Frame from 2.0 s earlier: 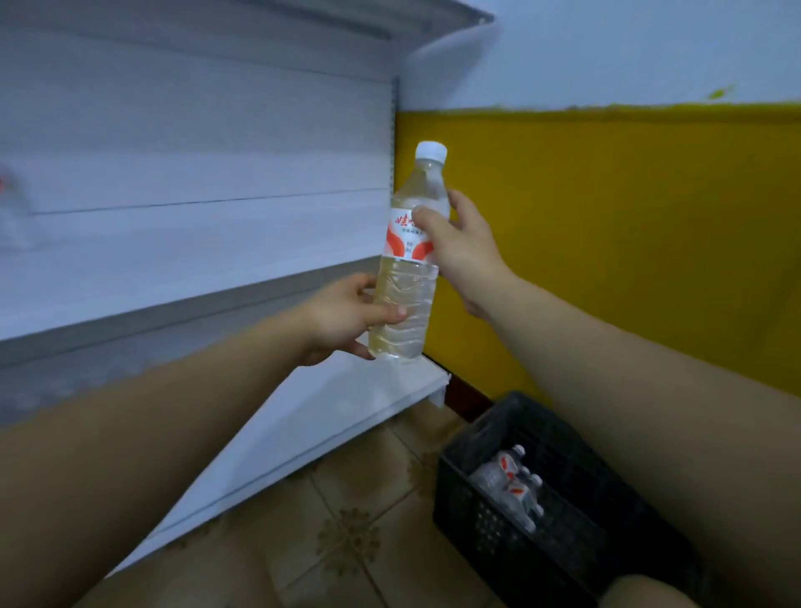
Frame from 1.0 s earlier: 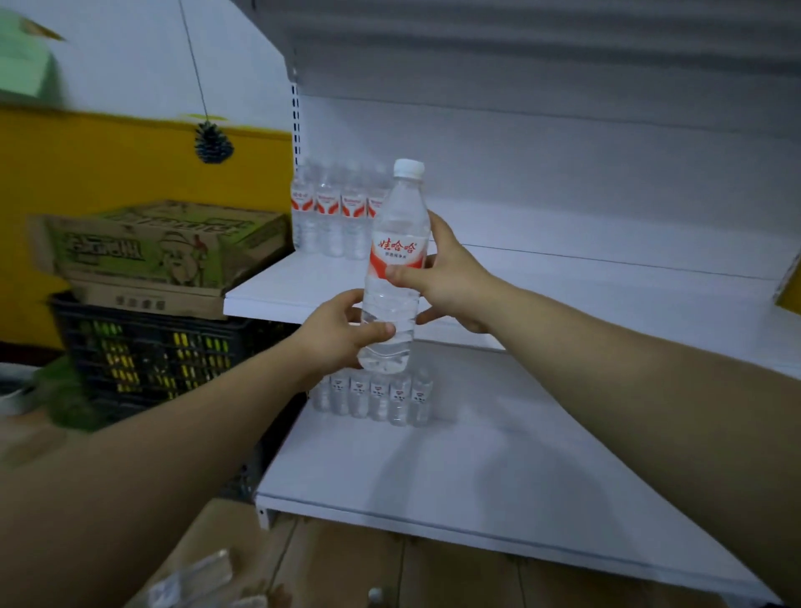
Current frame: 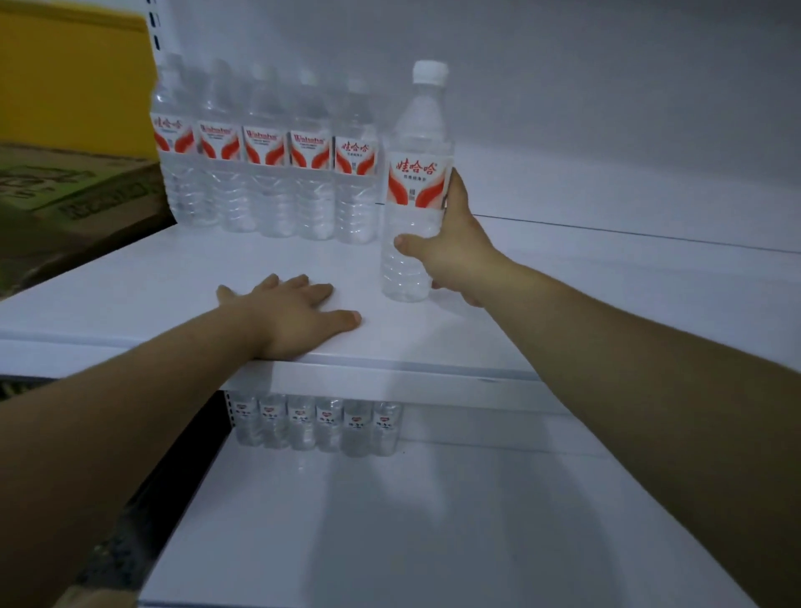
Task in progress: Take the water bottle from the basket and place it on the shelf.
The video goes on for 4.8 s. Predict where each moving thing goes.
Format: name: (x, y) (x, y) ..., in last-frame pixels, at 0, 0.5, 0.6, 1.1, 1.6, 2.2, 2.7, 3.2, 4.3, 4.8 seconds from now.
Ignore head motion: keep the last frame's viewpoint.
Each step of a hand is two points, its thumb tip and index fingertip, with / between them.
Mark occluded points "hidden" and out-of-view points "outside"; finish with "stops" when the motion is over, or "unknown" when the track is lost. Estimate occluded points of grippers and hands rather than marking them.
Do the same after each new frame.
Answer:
water bottle with red and white label: (417, 186) (399, 173) stops
left hand: (359, 311)/(329, 280) (359, 310)/(332, 280) (359, 310)/(332, 280) (357, 309)/(335, 279) (359, 308)/(330, 284) outside unknown
right hand: (396, 237)/(437, 168) (383, 211)/(423, 164) (383, 208)/(422, 164) (388, 216)/(420, 173) (418, 241)/(449, 221) outside unknown

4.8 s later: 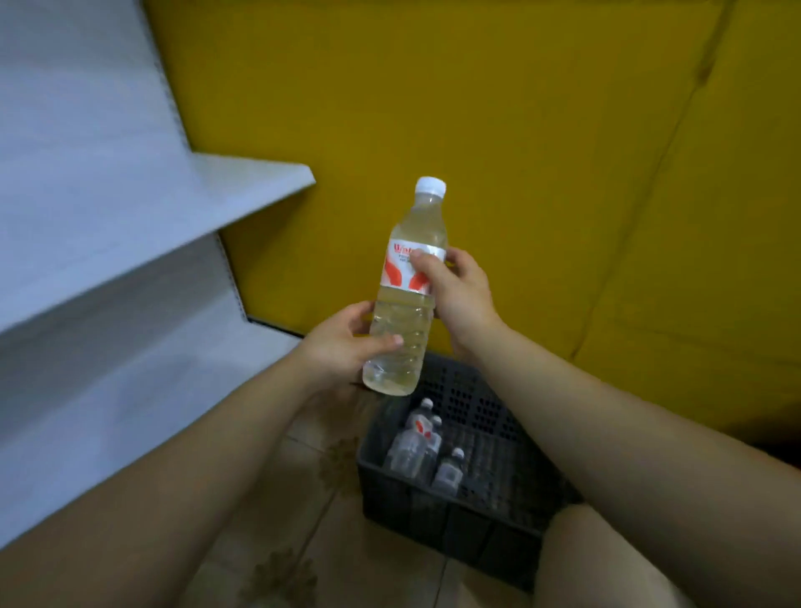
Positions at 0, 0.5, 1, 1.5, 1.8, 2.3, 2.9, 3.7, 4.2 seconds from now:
water bottle with red and white label: (408, 288) outside hidden hidden outside outside outside outside outside
left hand: (404, 339)/(404, 314) outside unknown
right hand: (409, 256)/(419, 255) outside unknown

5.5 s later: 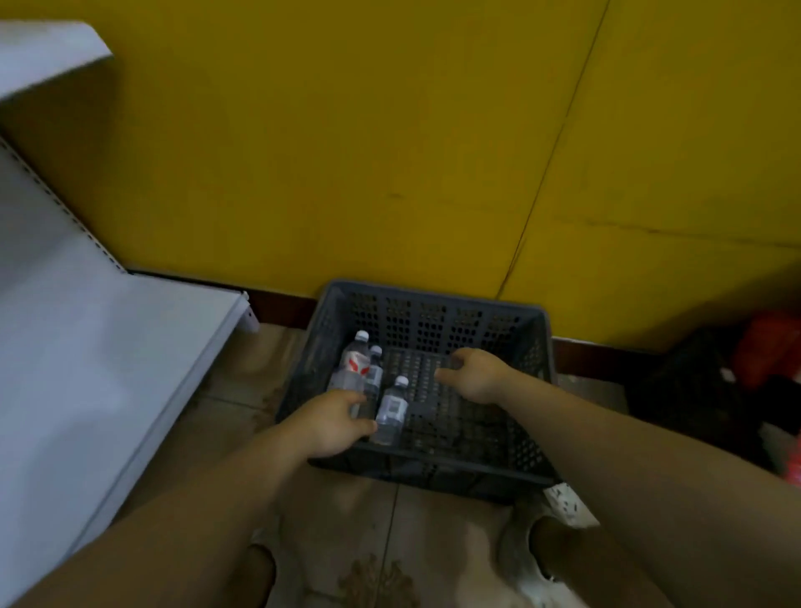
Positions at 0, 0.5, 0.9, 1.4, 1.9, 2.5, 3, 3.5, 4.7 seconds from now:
water bottle with heart logo label: (392, 411) (392, 411) (392, 406) (396, 310) hidden hidden hidden hidden outside
left hand: (381, 423)/(369, 399) (386, 420)/(383, 415) (386, 417)/(380, 412) (383, 349)/(395, 332) outside unknown
right hand: (432, 368)/(455, 349) (396, 394)/(406, 397) (387, 390)/(399, 380) (423, 274)/(414, 263) unknown

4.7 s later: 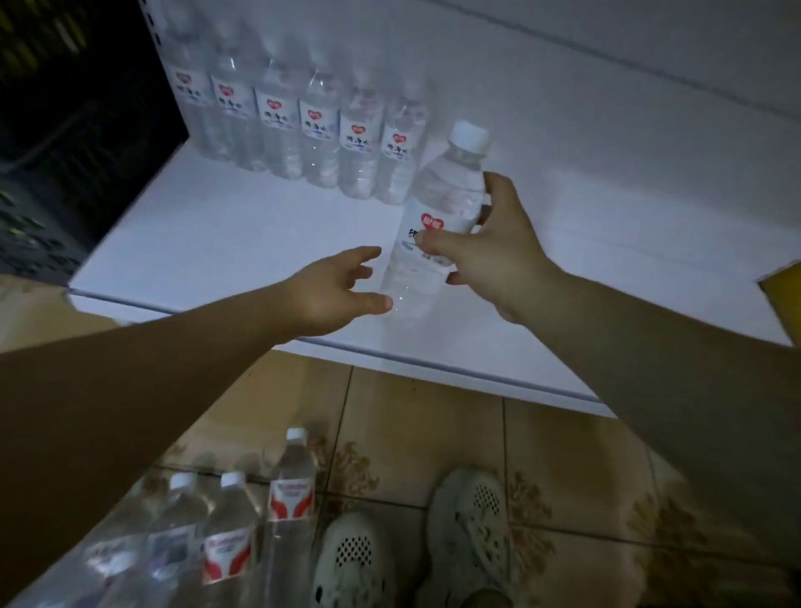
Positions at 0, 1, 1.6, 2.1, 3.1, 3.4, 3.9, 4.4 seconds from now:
water bottle with heart logo label: (433, 226) (229, 154) (148, 109) (153, 99) (133, 81) (133, 81) hidden hidden
left hand: (394, 298)/(384, 245) (211, 266)/(193, 226) (204, 263)/(189, 227) (206, 264)/(188, 227) (297, 292)/(283, 253) (582, 452)/(524, 223) unknown
right hand: (415, 237)/(457, 182) (235, 170)/(271, 116) (158, 119)/(194, 65) (165, 118)/(199, 60) (410, 198)/(466, 172) outside unknown

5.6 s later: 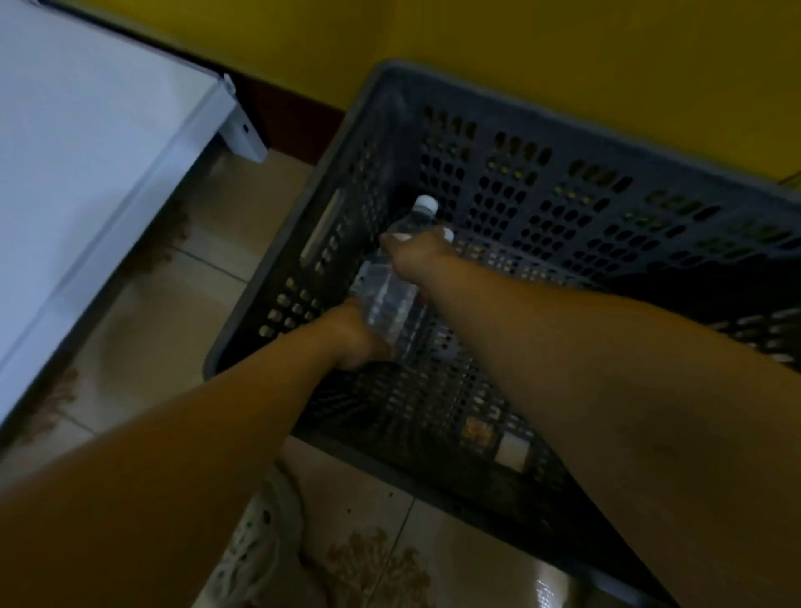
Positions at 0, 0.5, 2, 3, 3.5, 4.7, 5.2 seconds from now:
water bottle with red and white label: (396, 276) (476, 285) hidden hidden hidden hidden hidden
left hand: (395, 343)/(367, 304) (473, 390)/(461, 311) unknown
right hand: (384, 233)/(412, 238) (537, 175)/(551, 163) unknown

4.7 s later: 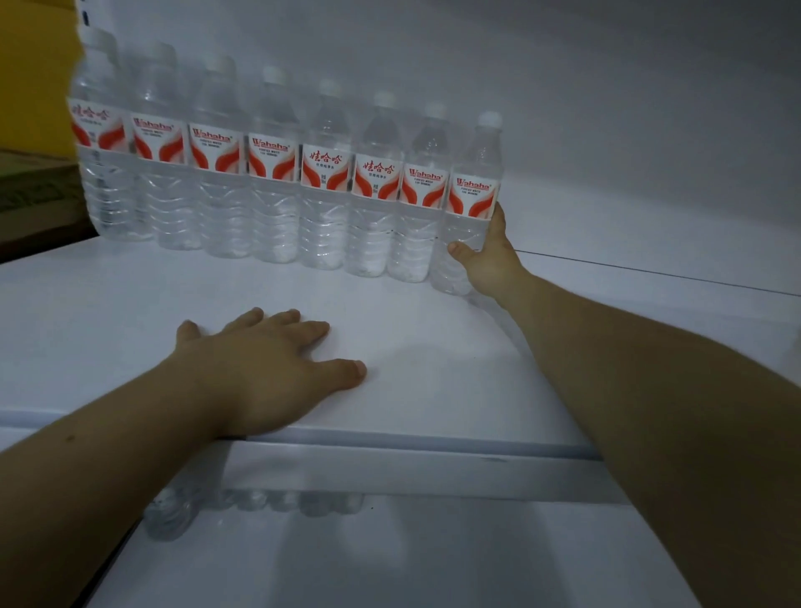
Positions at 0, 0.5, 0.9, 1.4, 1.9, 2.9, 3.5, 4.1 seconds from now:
right hand: (448, 244)/(485, 203) (450, 238)/(480, 223) (488, 266)/(523, 250) unknown

